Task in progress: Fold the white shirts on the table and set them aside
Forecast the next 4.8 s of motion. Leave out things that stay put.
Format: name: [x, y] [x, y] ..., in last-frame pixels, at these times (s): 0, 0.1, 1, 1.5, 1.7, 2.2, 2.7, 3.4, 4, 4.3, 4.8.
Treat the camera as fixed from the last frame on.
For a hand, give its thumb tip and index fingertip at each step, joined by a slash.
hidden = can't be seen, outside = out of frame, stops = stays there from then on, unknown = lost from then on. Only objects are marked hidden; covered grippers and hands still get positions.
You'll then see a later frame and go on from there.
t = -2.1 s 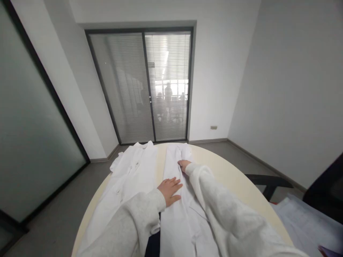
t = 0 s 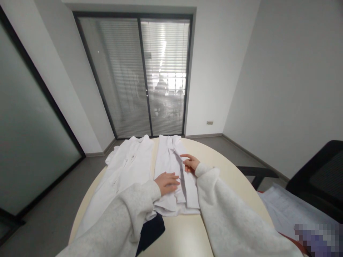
white shirt: [175, 171] [174, 170] [173, 170] [173, 173] [173, 173] [174, 173] [172, 173] [173, 175] [177, 188] [177, 197] [179, 200]
left hand: [177, 190]/[181, 184] [178, 186]/[182, 179] [177, 185]/[180, 194] [178, 199]/[180, 208] [179, 201]/[181, 210] [174, 178]/[173, 178] [174, 189]/[171, 174] [175, 194]/[175, 177] [173, 189]/[174, 175] [167, 192]/[171, 178] [172, 204]/[174, 193]
right hand: [183, 163]/[180, 157] [178, 169]/[175, 165] [180, 168]/[178, 161] [182, 171]/[180, 163] [179, 171]/[179, 162] [178, 179]/[179, 168] [171, 183]/[170, 169] [174, 182]/[173, 169] [181, 177]/[177, 167] [188, 182]/[184, 180] [179, 175]/[176, 165]

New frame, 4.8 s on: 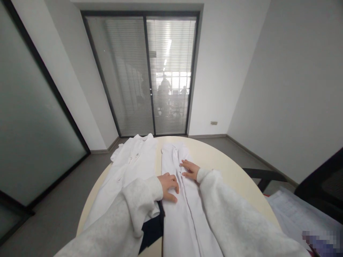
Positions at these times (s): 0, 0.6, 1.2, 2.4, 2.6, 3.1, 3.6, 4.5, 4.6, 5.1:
white shirt: [183, 200] [183, 202] [183, 199] [184, 197] [183, 197] [183, 195] [182, 193] [182, 193] stops
left hand: [176, 204]/[178, 193] [183, 165]/[184, 158] [175, 159]/[177, 160] [177, 161]/[178, 160] [176, 161]/[178, 160] [180, 160]/[181, 160] [177, 161]/[178, 157] [178, 163]/[177, 159] [178, 164]/[177, 158] [172, 157]/[170, 153]
right hand: [183, 175]/[180, 165] [181, 178]/[178, 172] [192, 157]/[192, 155] [192, 154]/[190, 153] [194, 151]/[191, 151] [187, 151]/[188, 151] [189, 148]/[189, 145] [189, 152]/[187, 145] [188, 151]/[187, 145] [178, 158]/[178, 151]

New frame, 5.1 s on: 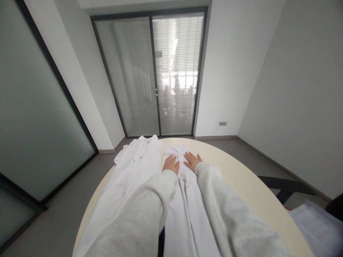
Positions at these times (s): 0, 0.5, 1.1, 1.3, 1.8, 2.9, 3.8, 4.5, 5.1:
left hand: [178, 162]/[176, 157] [179, 168]/[179, 161] [184, 174]/[182, 166] [181, 169]/[180, 161] [181, 169]/[178, 164] [186, 174]/[185, 175] [183, 174]/[184, 165] [173, 159]/[168, 155] [175, 154]/[176, 152]
right hand: [184, 162]/[184, 155] [179, 167]/[178, 160] [186, 163]/[185, 162] [185, 176]/[184, 169] [182, 181]/[183, 169] [185, 185]/[187, 187] [185, 170]/[184, 167] [186, 171]/[183, 163] [187, 166]/[186, 161]

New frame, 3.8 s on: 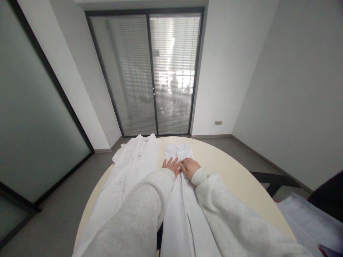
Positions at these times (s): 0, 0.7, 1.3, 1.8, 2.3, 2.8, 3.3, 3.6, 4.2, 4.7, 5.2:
white shirt: [182, 200] [182, 201] [182, 200] [183, 200] [189, 211] [190, 217] [184, 197] [183, 189] [183, 191] [185, 196] [185, 194]
left hand: [180, 170]/[181, 163] [171, 157]/[166, 152] [173, 152]/[173, 150] [172, 158]/[174, 159] [167, 173]/[168, 171] [171, 177]/[164, 179] [167, 161]/[160, 152] [168, 172]/[165, 157] [164, 162]/[170, 158] [170, 186]/[172, 182] [166, 156]/[163, 162]
right hand: [182, 167]/[181, 164] [183, 168]/[180, 160] [184, 163]/[183, 159] [190, 154]/[190, 152] [207, 177]/[202, 177] [199, 173]/[204, 183] [187, 163]/[191, 152] [188, 166]/[190, 153] [195, 164]/[191, 163] [203, 183]/[202, 181] [197, 161]/[198, 164]

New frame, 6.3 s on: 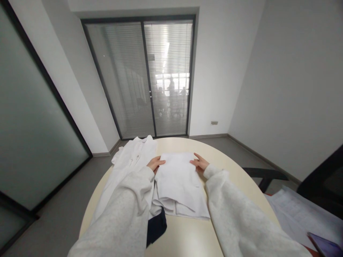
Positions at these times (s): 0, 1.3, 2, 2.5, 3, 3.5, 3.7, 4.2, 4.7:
white shirt: [180, 183] [179, 184] [181, 188] [181, 192] [182, 192] [181, 192] [179, 186] [175, 173] [177, 175]
right hand: [190, 162]/[193, 154] [192, 190]/[186, 179] [197, 189]/[189, 180] [212, 207]/[200, 206] [188, 212]/[190, 208] [180, 189]/[178, 174] [179, 185]/[176, 171] [176, 173]/[172, 161] [180, 168]/[178, 163]

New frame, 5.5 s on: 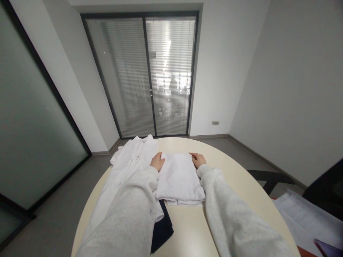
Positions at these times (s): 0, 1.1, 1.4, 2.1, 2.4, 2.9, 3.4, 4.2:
white shirt: [179, 178] [181, 176] [181, 175] [181, 174] [180, 176] [181, 178] [180, 181] [180, 168]
left hand: [164, 160]/[162, 153] [164, 160]/[166, 151] [167, 157]/[166, 149] [162, 160]/[162, 149] [173, 166]/[174, 157] [174, 167]/[172, 164] [174, 168]/[174, 159] [179, 176]/[181, 166]
right hand: [193, 158]/[190, 155] [194, 152]/[193, 150] [193, 152]/[193, 150] [193, 154]/[194, 147] [184, 160]/[185, 153] [187, 165]/[188, 156] [178, 169]/[179, 158] [182, 167]/[184, 158]

